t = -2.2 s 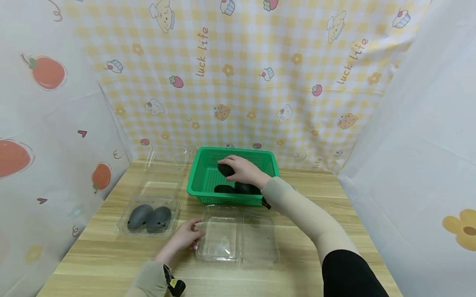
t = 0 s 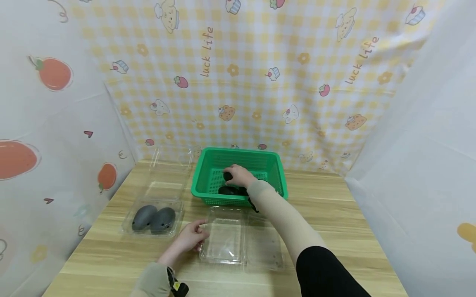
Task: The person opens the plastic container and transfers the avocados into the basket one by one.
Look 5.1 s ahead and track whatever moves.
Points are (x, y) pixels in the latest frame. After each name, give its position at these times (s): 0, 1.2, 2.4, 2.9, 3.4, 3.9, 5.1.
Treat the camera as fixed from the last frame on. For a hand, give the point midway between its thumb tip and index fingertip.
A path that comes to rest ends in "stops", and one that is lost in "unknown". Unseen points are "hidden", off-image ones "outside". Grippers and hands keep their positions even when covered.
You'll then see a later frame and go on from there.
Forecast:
left hand: (204, 229) (205, 229) (207, 228) (208, 229) (207, 228) (207, 229) (166, 209)
right hand: (221, 178) (224, 180) (238, 170) (245, 195) (244, 223) (243, 225) (255, 225)

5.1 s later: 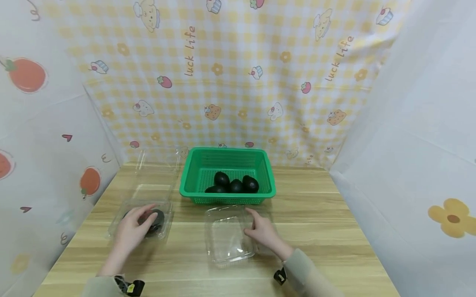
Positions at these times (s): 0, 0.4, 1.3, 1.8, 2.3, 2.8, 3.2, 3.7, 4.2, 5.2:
clear plastic clamshell container: (238, 234) (241, 235) (259, 241) (276, 240) (299, 225) (310, 195) (312, 178) (309, 174) (305, 180) (304, 189)
left hand: (153, 210) (148, 218) (149, 222) unknown
right hand: (243, 221) (247, 221) (267, 225) (287, 224) (312, 211) (327, 186) (328, 173) (318, 172) (310, 176) (308, 184)

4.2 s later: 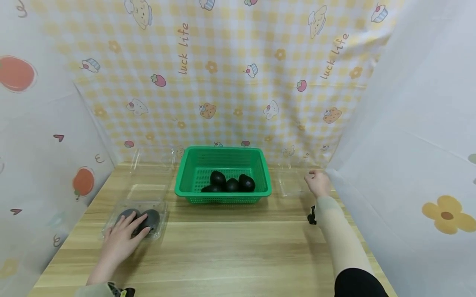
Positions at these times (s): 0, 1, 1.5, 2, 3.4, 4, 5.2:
clear plastic clamshell container: (300, 178) (300, 188) (304, 189) stops
clear plastic clamshell container: (138, 220) (138, 220) (138, 220) (138, 220) (141, 229) (152, 232) (189, 230)
dark avocado: (150, 221) (150, 221) (150, 221) (150, 221) (152, 229) (164, 233) (196, 233)
dark avocado: (128, 219) (128, 219) (128, 219) (128, 219) (131, 227) (142, 230) (177, 229)
right hand: (306, 174) (305, 182) (307, 181) (284, 181) (159, 238) (160, 241) (200, 238)

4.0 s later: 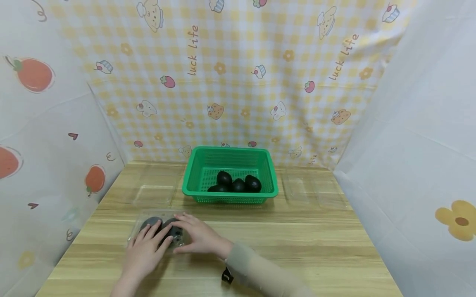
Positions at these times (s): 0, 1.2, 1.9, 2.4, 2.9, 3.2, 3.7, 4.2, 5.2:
clear plastic clamshell container: (160, 229) (195, 229) (218, 227) (227, 228) stops
dark avocado: (171, 230) (203, 231) (226, 226) (236, 227) stops
dark avocado: (150, 227) (184, 227) (209, 225) (218, 225) stops
left hand: (169, 232) (187, 233) (196, 236) (205, 239) (205, 238) (202, 236) stops
right hand: (168, 238) (206, 236) (233, 234) (242, 233) (215, 236) (208, 241) (208, 239) (211, 236) (213, 237)

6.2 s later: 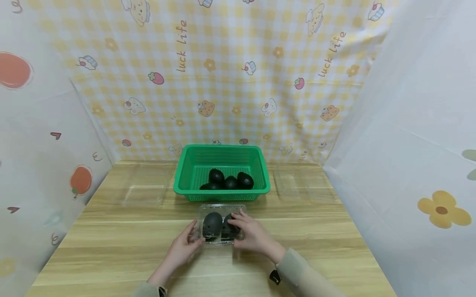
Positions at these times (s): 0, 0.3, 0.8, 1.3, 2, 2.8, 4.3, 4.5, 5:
dark avocado: (231, 227) (231, 227) (230, 230) (229, 235) (224, 240) (218, 246) (207, 239) stops
left hand: (196, 231) (196, 231) (195, 230) (193, 230) (190, 230) (188, 226) (189, 211) stops
right hand: (228, 233) (229, 228) (231, 222) (231, 217) (235, 212) (251, 214) (265, 239) (264, 242) (264, 245)

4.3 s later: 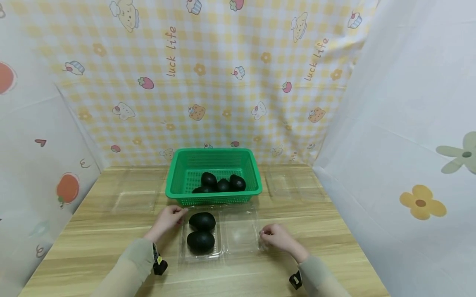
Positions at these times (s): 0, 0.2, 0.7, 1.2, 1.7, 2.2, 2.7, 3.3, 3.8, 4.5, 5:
left hand: (181, 215) (181, 214) (180, 214) (178, 219) (177, 225) stops
right hand: (258, 239) (257, 242) (257, 245) (257, 244) (249, 233) (225, 231) (202, 233) (189, 241) stops

